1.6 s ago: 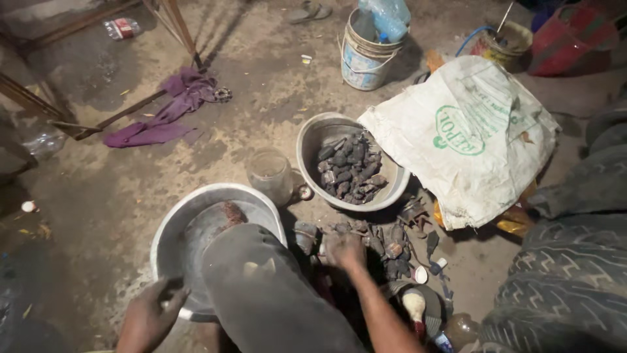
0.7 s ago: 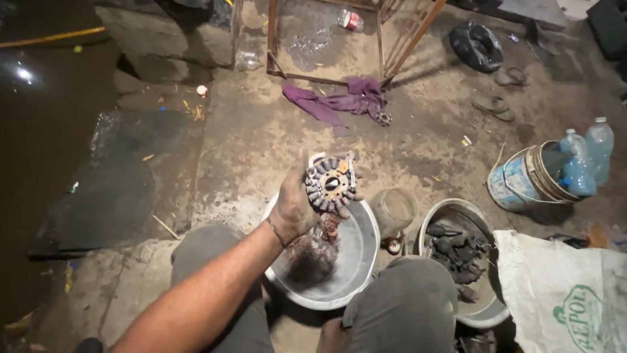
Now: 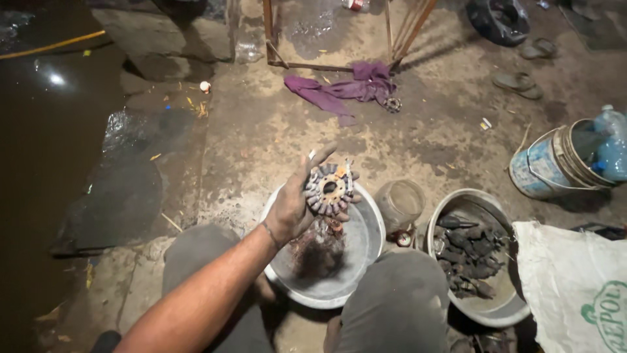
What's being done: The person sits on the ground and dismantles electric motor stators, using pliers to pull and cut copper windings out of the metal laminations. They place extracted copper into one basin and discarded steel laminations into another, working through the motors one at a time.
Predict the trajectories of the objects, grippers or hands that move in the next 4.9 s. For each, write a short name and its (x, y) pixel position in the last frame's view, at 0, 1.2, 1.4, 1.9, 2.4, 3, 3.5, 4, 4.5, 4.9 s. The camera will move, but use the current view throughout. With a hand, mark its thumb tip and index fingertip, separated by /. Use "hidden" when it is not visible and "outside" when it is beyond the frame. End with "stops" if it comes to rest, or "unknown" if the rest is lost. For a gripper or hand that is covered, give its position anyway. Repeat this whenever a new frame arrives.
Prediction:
round motor stator with copper windings: (330, 188) (324, 202) (322, 201) (321, 184) (330, 190) (330, 195) (310, 181) (321, 186) (324, 193) (330, 188)
red-handled pliers: hidden (371, 219) (370, 218) (364, 216) (364, 215) (362, 237) (393, 205) (414, 204) (453, 230) (377, 224)
left hand: (302, 157)/(336, 146) (314, 171)/(340, 170) (313, 177)/(334, 176) (323, 182)/(328, 166) (340, 203)/(331, 170) (320, 174)/(334, 172) (315, 181)/(322, 172) (318, 185)/(325, 164) (323, 189)/(336, 183) (331, 200)/(335, 164)
right hand: (464, 291)/(467, 291) (373, 258)/(371, 228) (375, 260)/(371, 224) (372, 256)/(369, 220) (368, 247)/(373, 222) (381, 278)/(361, 244) (387, 236)/(377, 238) (409, 230)/(393, 211) (454, 282)/(421, 241) (374, 255)/(379, 225)

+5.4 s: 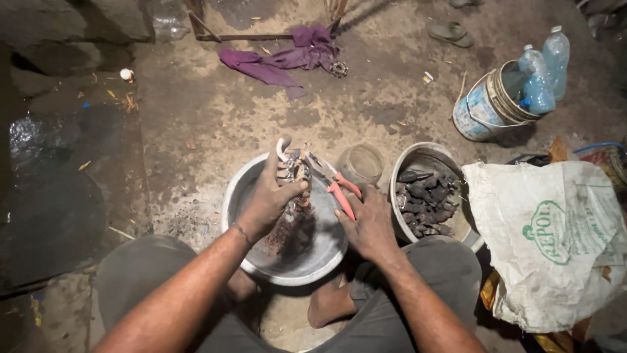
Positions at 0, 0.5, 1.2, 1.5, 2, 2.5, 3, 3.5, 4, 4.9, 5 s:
round motor stator with copper windings: (292, 171) (285, 169) (287, 167) (296, 160) (303, 145) (285, 161) (299, 173) (294, 186) (291, 183) (288, 174) (287, 172)
red-handled pliers: (335, 183) (320, 189) (325, 199) (338, 199) (331, 174) (343, 188) (342, 192) (334, 190) (342, 186) (471, 220) (461, 227)
left hand: (304, 185)/(288, 140) (298, 168)/(278, 151) (267, 147)/(286, 147) (269, 131)/(299, 130) (273, 125)/(294, 118) (285, 156)/(285, 135) (301, 171)/(302, 147) (294, 170)/(297, 168) (261, 152)/(294, 156) (264, 161)/(294, 166) (263, 158)/(291, 164)
right hand: (338, 216)/(341, 185) (334, 221)/(336, 203) (329, 226)/(329, 220) (347, 226)/(330, 214) (338, 198)/(323, 211) (350, 222)/(344, 201) (345, 220)/(348, 204) (346, 216)/(344, 202) (342, 202)/(348, 187) (383, 208)/(387, 196) (362, 219)/(366, 202)

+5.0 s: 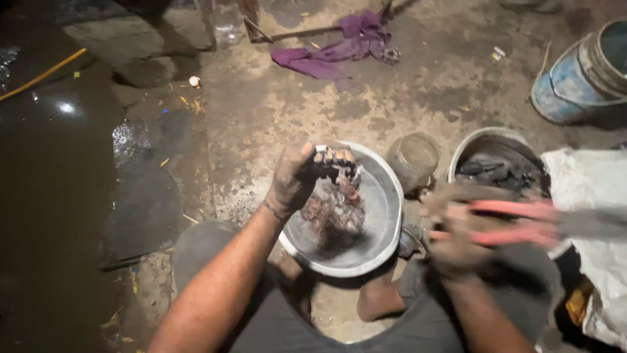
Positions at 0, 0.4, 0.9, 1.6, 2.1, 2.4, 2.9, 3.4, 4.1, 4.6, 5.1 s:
round motor stator with copper windings: (332, 161) (334, 163) (328, 163) (336, 162) (313, 158) (345, 195) (369, 198) (364, 180) (361, 181) (353, 176) (350, 188)
red-handled pliers: (539, 224) (478, 213) (376, 192) (522, 195) (372, 169) (378, 162) (383, 180) (429, 165) (451, 149) (405, 184) (389, 188)
left hand: (307, 147)/(337, 153) (312, 143)/(334, 151) (311, 139)/(329, 148) (306, 135)/(339, 144) (323, 150)/(324, 131) (358, 198)/(359, 177) (376, 206)/(375, 198) (371, 179)/(365, 156) (367, 181)/(363, 173) (360, 168)/(355, 164) (358, 187)/(349, 175)
right hand: (414, 212)/(419, 193) (418, 206)/(417, 195) (394, 213)/(402, 195) (429, 192)/(432, 182) (379, 192)/(391, 175) (376, 195)/(379, 172) (387, 200)/(388, 177) (398, 187)/(414, 164) (426, 171)/(440, 151) (402, 206)/(404, 188) (388, 209)/(389, 191)

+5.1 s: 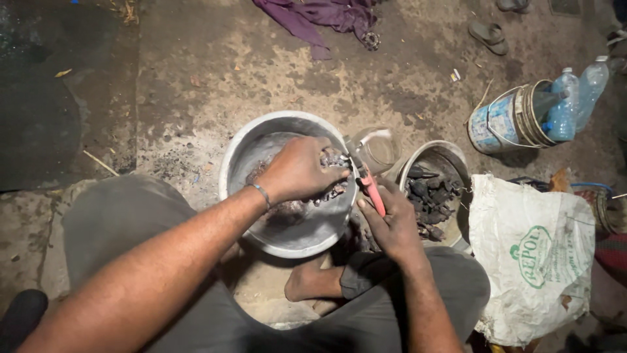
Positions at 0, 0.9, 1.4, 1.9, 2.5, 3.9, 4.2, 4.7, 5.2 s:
round motor stator with copper windings: (331, 174) (319, 212) (338, 180) (337, 180) (323, 151) (327, 182) (327, 186) (326, 154) (318, 155)
red-handled pliers: (367, 181) (361, 220) (370, 192) (355, 202) (355, 185) (370, 187) (368, 186) (374, 191) (372, 191)
left hand: (343, 175)/(332, 159) (328, 217)/(335, 202) (339, 186)/(348, 156) (346, 213)/(360, 172) (339, 176)/(340, 136) (335, 191)/(335, 176) (338, 193)/(342, 181) (336, 164)/(334, 144) (315, 160)/(332, 135)
right hand: (361, 203)/(366, 184) (372, 252)/(344, 225) (366, 220)/(349, 210) (362, 229)/(350, 213) (350, 213)/(346, 207) (366, 216)/(365, 206) (366, 216)/(370, 205) (373, 220)/(377, 207) (368, 222)/(365, 209)

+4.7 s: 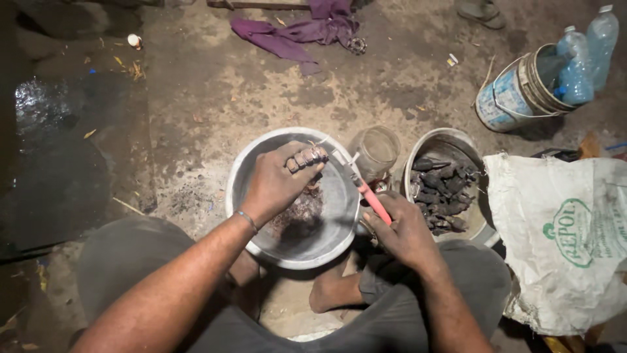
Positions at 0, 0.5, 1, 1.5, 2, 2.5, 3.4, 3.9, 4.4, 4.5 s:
round motor stator with copper windings: (307, 161) (298, 162) (290, 156) (303, 157) (316, 167) (311, 170) (307, 167) (316, 161) (303, 161) (298, 158)
red-handled pliers: (363, 188) (361, 188) (351, 189) (393, 183) (359, 185) (365, 192) (368, 186) (375, 178) (365, 180) (362, 183)
left hand: (318, 168)/(314, 150) (298, 168)/(306, 142) (303, 161)/(298, 142) (309, 161)/(305, 149) (320, 172)/(325, 139) (324, 178)/(331, 148) (310, 134)/(307, 145) (322, 150)/(311, 138) (315, 148)/(296, 141) (312, 144)/(293, 139)
right hand: (366, 217)/(370, 203) (361, 219)/(359, 208) (356, 220)/(360, 199) (372, 207)/(368, 206) (357, 211)/(361, 192) (364, 219)/(368, 194) (363, 209)/(368, 189) (366, 202)/(374, 186) (359, 207)/(364, 192) (357, 210)/(360, 193)

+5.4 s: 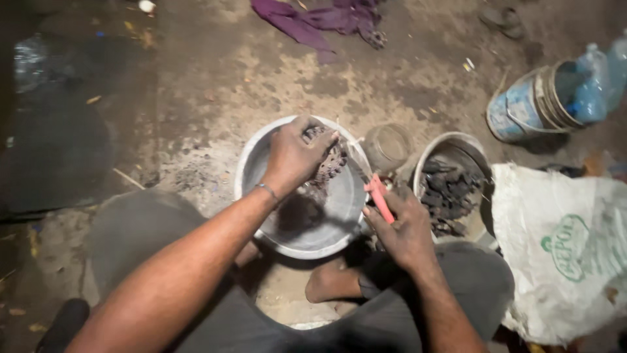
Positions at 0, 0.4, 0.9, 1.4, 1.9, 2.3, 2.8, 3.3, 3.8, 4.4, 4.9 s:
round motor stator with copper windings: (324, 153) (320, 144) (326, 148) (336, 158) (340, 160) (341, 157) (333, 154) (334, 164) (312, 152) (320, 152) (318, 145)
red-handled pliers: (373, 184) (370, 188) (353, 187) (361, 179) (363, 177) (361, 183) (349, 177) (358, 180) (391, 173) (364, 178) (365, 181)
left hand: (334, 137)/(322, 126) (324, 134)/(324, 114) (327, 137)/(324, 118) (343, 159)/(345, 139) (345, 159)/(348, 143) (345, 148)/(346, 136) (333, 145)/(331, 135) (339, 160)/(339, 146) (310, 141)/(308, 133) (321, 136)/(321, 131) (313, 124)/(312, 117)
right hand: (367, 213)/(373, 192) (364, 216)/(358, 205) (359, 213)/(344, 210) (366, 201)/(352, 201) (355, 196)/(364, 198) (357, 204)/(346, 199) (351, 201)/(336, 207) (347, 201)/(350, 197) (378, 194)/(371, 193) (358, 203)/(364, 186) (359, 204)/(365, 195)

